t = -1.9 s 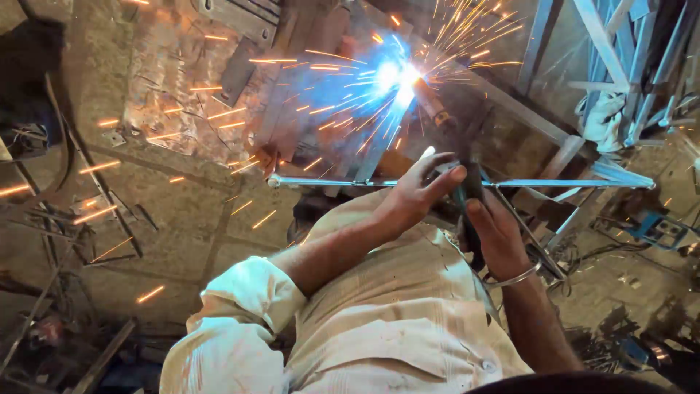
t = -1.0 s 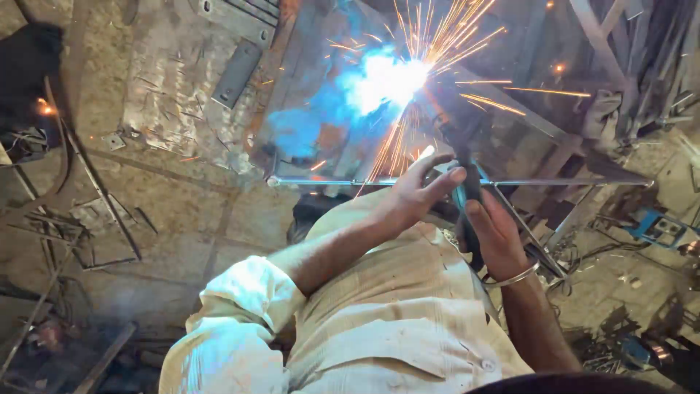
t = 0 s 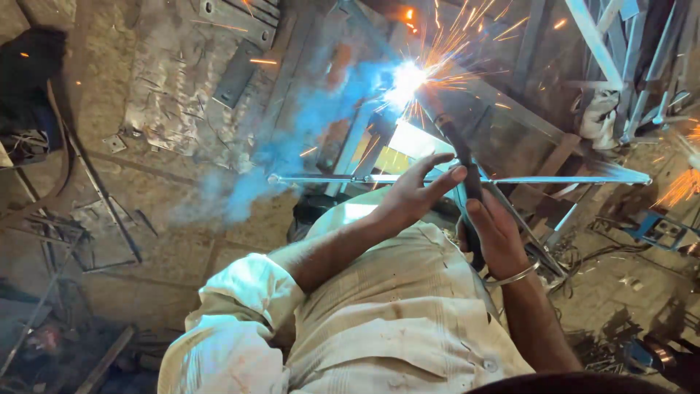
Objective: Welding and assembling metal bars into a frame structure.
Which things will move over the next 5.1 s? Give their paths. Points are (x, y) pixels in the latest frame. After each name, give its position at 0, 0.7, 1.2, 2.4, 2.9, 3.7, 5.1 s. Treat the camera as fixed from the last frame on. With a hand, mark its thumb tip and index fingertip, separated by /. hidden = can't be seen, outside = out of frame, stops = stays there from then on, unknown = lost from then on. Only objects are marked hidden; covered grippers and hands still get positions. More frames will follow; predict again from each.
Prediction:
MIG welding torch with black handle: (465, 162) (418, 167) (370, 171) (374, 169) (371, 171) (378, 173) (379, 176)
left hand: (460, 173)/(453, 157) (397, 181)/(395, 158) (356, 180)/(369, 149) (360, 178)/(380, 153) (357, 181)/(378, 152) (364, 181)/(384, 155) (364, 184)/(383, 158)
right hand: (473, 201)/(458, 196) (431, 201)/(420, 192) (387, 204)/(383, 203) (388, 205)/(383, 208) (385, 205)/(386, 209) (392, 210)/(387, 207) (390, 210)/(390, 215)

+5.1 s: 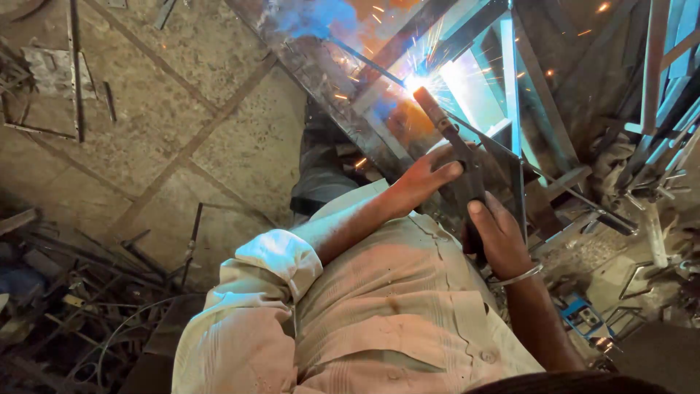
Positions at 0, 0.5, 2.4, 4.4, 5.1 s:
MIG welding torch with black handle: (469, 164) (562, 195) hidden hidden hidden
left hand: (458, 167)/(470, 148) (495, 172)/(492, 163) outside outside outside/(366, 4)
right hand: (475, 202)/(462, 206) (544, 238)/(529, 213) unknown

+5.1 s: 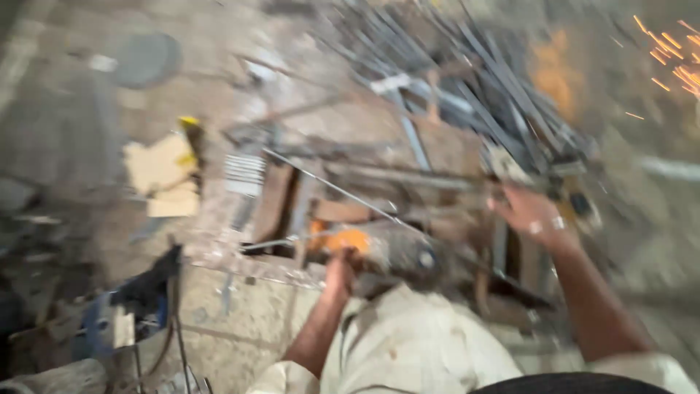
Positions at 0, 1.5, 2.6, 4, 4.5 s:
metal frame with crossed rods: (394, 219) (415, 240) (410, 225) (431, 78) (439, 111)
right hand: (491, 203)/(501, 187) (473, 232)/(473, 231) (481, 225)/(486, 222) (478, 135)/(492, 113) (509, 144)/(509, 125)

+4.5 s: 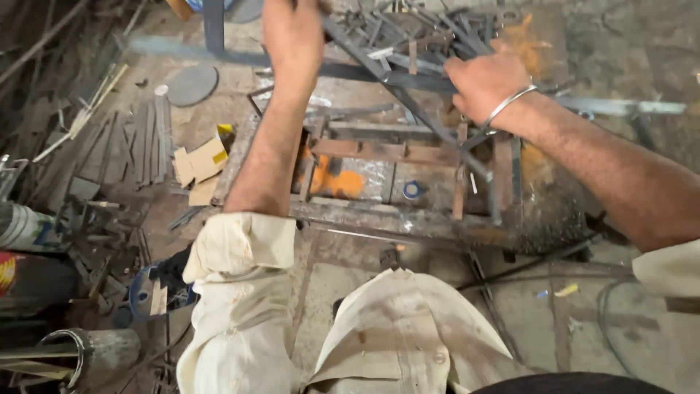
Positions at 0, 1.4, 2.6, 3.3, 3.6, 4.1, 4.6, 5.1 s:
MIG welding torch with black handle: (572, 247) hidden (655, 181) outside outside (427, 156) (413, 162) (411, 161)
metal frame with crossed rods: (388, 81) (402, 182) (379, 133) stops
right hand: (459, 101)/(457, 83) (462, 167)/(450, 162) (666, 168)/(672, 170) outside outside (436, 179)/(444, 186) (420, 179)/(433, 192) (417, 177)/(430, 191)

